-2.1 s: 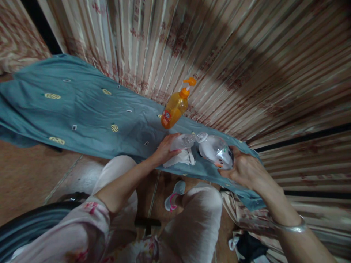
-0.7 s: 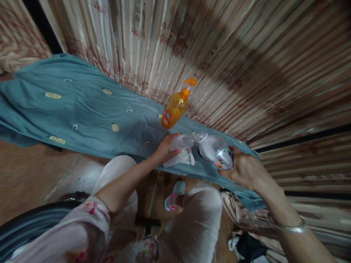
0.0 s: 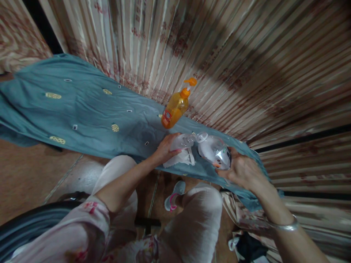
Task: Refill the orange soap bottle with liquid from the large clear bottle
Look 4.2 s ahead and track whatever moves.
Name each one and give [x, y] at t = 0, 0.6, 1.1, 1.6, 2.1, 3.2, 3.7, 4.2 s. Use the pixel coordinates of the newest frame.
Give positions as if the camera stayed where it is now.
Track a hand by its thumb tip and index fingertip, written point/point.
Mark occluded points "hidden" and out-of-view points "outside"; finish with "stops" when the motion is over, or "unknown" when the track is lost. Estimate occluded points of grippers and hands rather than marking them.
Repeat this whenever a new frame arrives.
large clear bottle with orange label: [216, 153] [207, 156] [203, 157] [209, 151] [203, 140] [213, 128] [212, 130] [213, 158]
small clear bottle with pink label: [182, 142] [180, 142] [179, 142] [178, 141] [177, 139] [175, 139] [174, 138] [177, 141]
left hand: [181, 151]/[181, 135] [182, 150]/[180, 134] [181, 150]/[178, 134] [181, 148]/[177, 133] [180, 147]/[176, 131] [180, 146]/[174, 132] [179, 148]/[171, 130] [184, 171]/[170, 136]
right hand: [217, 166]/[226, 153] [205, 165]/[214, 154] [198, 167]/[208, 156] [197, 160]/[208, 152] [190, 147]/[200, 140] [203, 132]/[212, 130] [200, 136]/[209, 132] [196, 168]/[201, 158]

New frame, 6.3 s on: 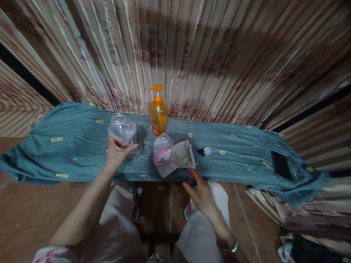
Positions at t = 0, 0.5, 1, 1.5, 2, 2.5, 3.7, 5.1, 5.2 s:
black flip-top cap: [201, 152] [201, 152] [201, 152] [201, 152] [203, 151] [197, 145] [163, 137] stops
right hand: [186, 183]/[188, 168] [212, 155]/[214, 145] [198, 151]/[200, 142] [178, 153]/[182, 147] [200, 150]/[204, 145] [193, 147]/[194, 143] [166, 140]/[161, 140] [161, 141]/[167, 137] [160, 141]/[168, 136]

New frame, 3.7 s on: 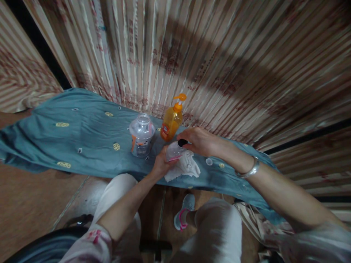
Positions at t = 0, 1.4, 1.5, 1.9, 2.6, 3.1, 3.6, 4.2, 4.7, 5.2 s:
right hand: [184, 146]/[178, 145] [180, 146]/[183, 143] [179, 146]/[184, 142] [182, 147]/[181, 142] [182, 149]/[182, 141] [180, 148]/[184, 142] stops

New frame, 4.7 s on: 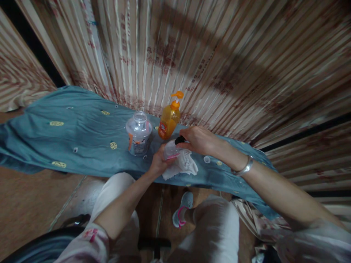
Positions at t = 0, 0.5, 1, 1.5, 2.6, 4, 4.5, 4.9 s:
white wiping cloth: [183, 164] [183, 164] [183, 164] [183, 164] [183, 164] [183, 164] [180, 164] [176, 166]
right hand: [177, 145]/[183, 141] [179, 145]/[182, 141] [179, 146]/[182, 140] [178, 147]/[182, 139] [178, 144]/[183, 141] [175, 145]/[177, 141] [187, 152]/[191, 147] [181, 155]/[181, 151]

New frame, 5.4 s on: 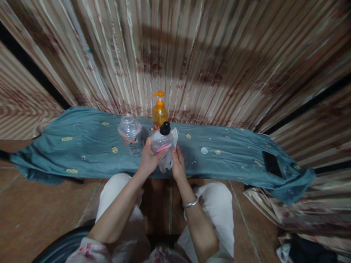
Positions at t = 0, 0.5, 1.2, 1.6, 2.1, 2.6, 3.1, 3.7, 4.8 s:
small clear bottle with pink label: [162, 142] [167, 157] [166, 165] [166, 172] [173, 186] [175, 179] [176, 178] [185, 193] [174, 185]
black flip-top cap: [165, 129] [169, 133] [173, 152] [171, 156] [176, 164] [187, 155] [184, 155] [189, 160] [183, 161]
white wiping cloth: [167, 157] [163, 179] [175, 188] [181, 171] [185, 182] [184, 188] [191, 184] [204, 195] [188, 193]
left hand: [169, 148]/[159, 137] [175, 160]/[164, 144] [175, 171]/[165, 159] [174, 179]/[166, 166] [181, 193]/[174, 174] [177, 192]/[164, 168] [181, 197]/[166, 167] [188, 219]/[173, 173] [181, 204]/[175, 178]
right hand: [173, 148]/[170, 143] [182, 154]/[167, 154] [176, 183]/[175, 174] [179, 181]/[178, 162] [167, 187]/[170, 165] [172, 168]/[182, 158] [171, 177]/[179, 160] [187, 189]/[182, 167] [167, 182]/[176, 169]

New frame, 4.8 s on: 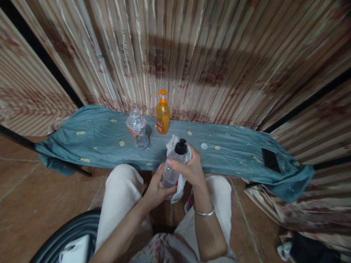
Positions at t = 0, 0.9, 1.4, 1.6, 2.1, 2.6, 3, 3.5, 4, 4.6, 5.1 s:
small clear bottle with pink label: [173, 167] [177, 176] [175, 162] [173, 161] [174, 170] [182, 177] [181, 176] [176, 169] [178, 170] [173, 164] [174, 165]
black flip-top cap: [181, 148] [184, 147] [187, 145] [183, 145] [181, 146] [186, 148] [187, 149] [186, 147] [185, 148] [178, 140] [181, 140]
white wiping cloth: [184, 170] [190, 176] [177, 176] [172, 177] [185, 179] [198, 183] [193, 184] [182, 180] [187, 184] [178, 197] hidden
left hand: [179, 185]/[175, 164] [179, 189]/[176, 171] [175, 179]/[163, 158] unknown
right hand: [167, 161]/[175, 152] [173, 165]/[178, 152] [170, 153]/[181, 145] [167, 155]/[179, 145] [169, 164]/[177, 149] [185, 171]/[179, 152] [179, 167]/[180, 154] [170, 160]/[181, 146] [200, 150]/[182, 146] [191, 159]/[175, 157] unknown

